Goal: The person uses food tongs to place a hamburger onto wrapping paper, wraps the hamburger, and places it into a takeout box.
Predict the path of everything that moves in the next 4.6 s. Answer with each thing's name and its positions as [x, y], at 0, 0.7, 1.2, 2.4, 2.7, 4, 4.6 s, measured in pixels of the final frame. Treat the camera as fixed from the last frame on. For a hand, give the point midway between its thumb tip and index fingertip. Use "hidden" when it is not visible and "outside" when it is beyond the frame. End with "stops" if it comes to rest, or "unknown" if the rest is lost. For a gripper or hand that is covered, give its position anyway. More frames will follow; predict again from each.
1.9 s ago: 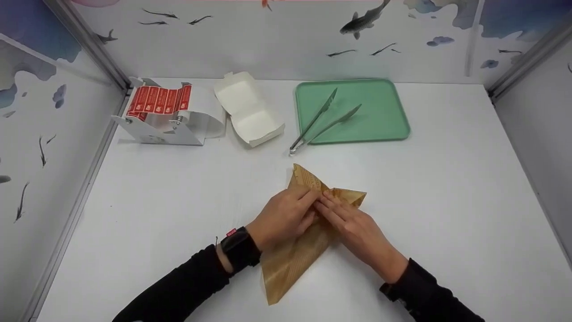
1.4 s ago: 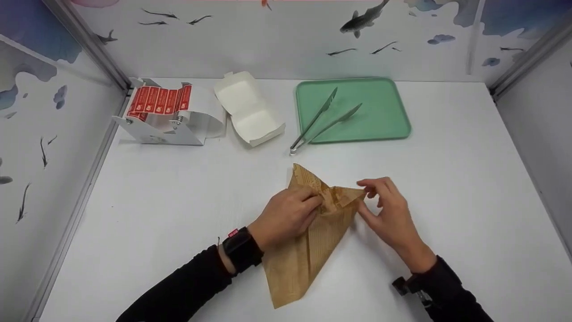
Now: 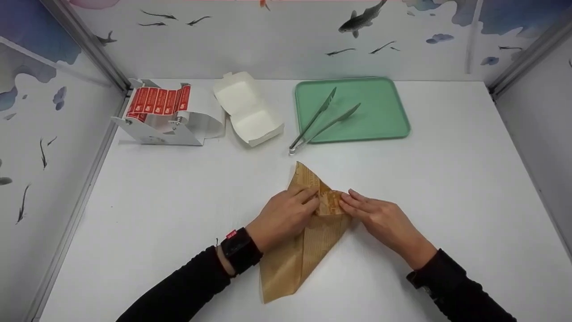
hamburger wrapped in brown paper: [308, 224] [307, 220] [305, 217] [302, 214] [301, 214] [314, 201] [308, 212]
left hand: [317, 207] [320, 205] [319, 197] [264, 244] [265, 251] [314, 208] [296, 259]
right hand: [351, 208] [338, 207] [322, 195] [315, 198] [316, 198] [322, 201] [313, 204]

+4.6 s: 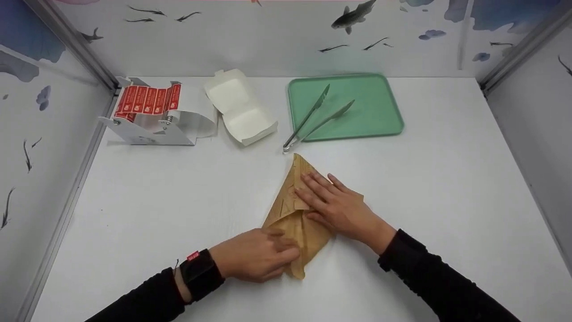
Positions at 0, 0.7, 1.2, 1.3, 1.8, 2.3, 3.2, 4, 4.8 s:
hamburger wrapped in brown paper: [303, 211] [311, 205] [312, 204] [312, 205] [311, 207] [310, 218] [309, 220] [314, 209] [314, 203]
left hand: [292, 259] [309, 198] [313, 190] [314, 190] [317, 189] [319, 201] [320, 202] [319, 206] [316, 206]
right hand: [307, 203] [325, 195] [326, 202] [328, 198] [322, 194] [320, 206] [323, 251] [335, 229] [333, 204]

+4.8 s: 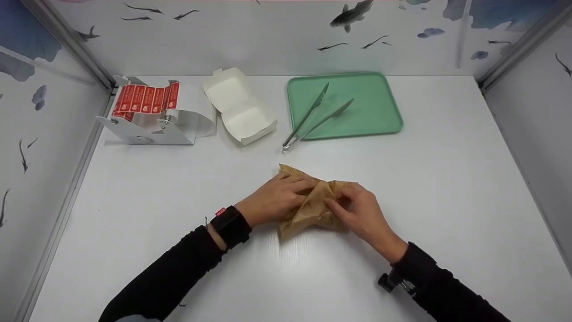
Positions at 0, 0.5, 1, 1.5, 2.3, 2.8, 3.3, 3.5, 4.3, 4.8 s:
left hand: [316, 205] [316, 200] [313, 200] [314, 197] [308, 195] [288, 215] [283, 213] [284, 210] [278, 202] [313, 200]
right hand: [333, 203] [325, 200] [322, 199] [322, 197] [318, 197] [316, 201] [316, 204] [316, 203] [314, 201] [317, 198]

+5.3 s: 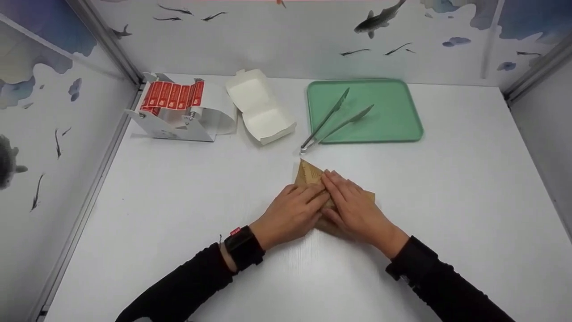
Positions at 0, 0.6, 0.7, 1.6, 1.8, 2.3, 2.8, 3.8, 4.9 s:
left hand: [330, 202] [216, 110] [207, 108] [206, 108] [204, 106] [200, 100] [203, 97] [205, 99] [201, 90]

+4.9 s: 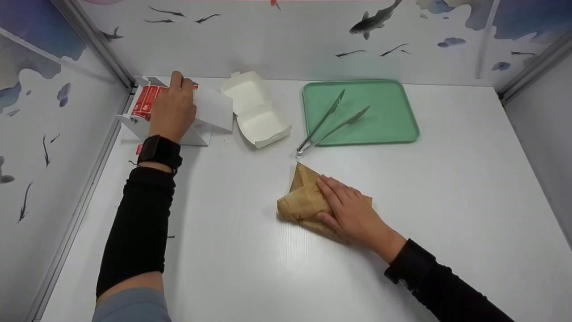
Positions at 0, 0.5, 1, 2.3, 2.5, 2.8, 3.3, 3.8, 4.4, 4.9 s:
red sticker label: [195, 88] [224, 100] [260, 115] [319, 190] [318, 190] [316, 192] [315, 190] [314, 191] [315, 190] [321, 188]
left hand: [195, 94] [205, 88] [260, 124] [321, 187] [319, 189] [319, 197] [321, 192] [319, 193] [308, 174] [277, 135]
right hand: [322, 198] [324, 196] [325, 194] [325, 199] [325, 199] [325, 198] [324, 203] [325, 206] [326, 210] [329, 217]

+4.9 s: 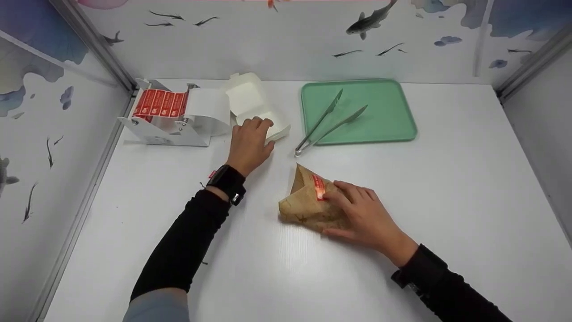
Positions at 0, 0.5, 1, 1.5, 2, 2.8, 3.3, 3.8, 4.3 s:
hamburger wrapped in brown paper: [316, 203] [327, 196] [333, 190] [341, 190] [340, 186] [367, 182] [379, 177] [384, 175] [371, 174]
white clamshell takeout box: [256, 110] [255, 107] [259, 118] [264, 169] [273, 183] [302, 209] [322, 190] stops
red sticker label: [319, 187] [331, 182] [338, 176] [347, 174] [348, 173] [376, 171] [390, 167] [395, 166] [382, 163]
left hand: [276, 135] [271, 137] [271, 160] [268, 216] [274, 231] [306, 265] [323, 243] [327, 244] [333, 203]
right hand: [328, 215] [339, 206] [344, 200] [350, 201] [353, 196] [380, 192] [392, 187] [396, 187] [384, 186]

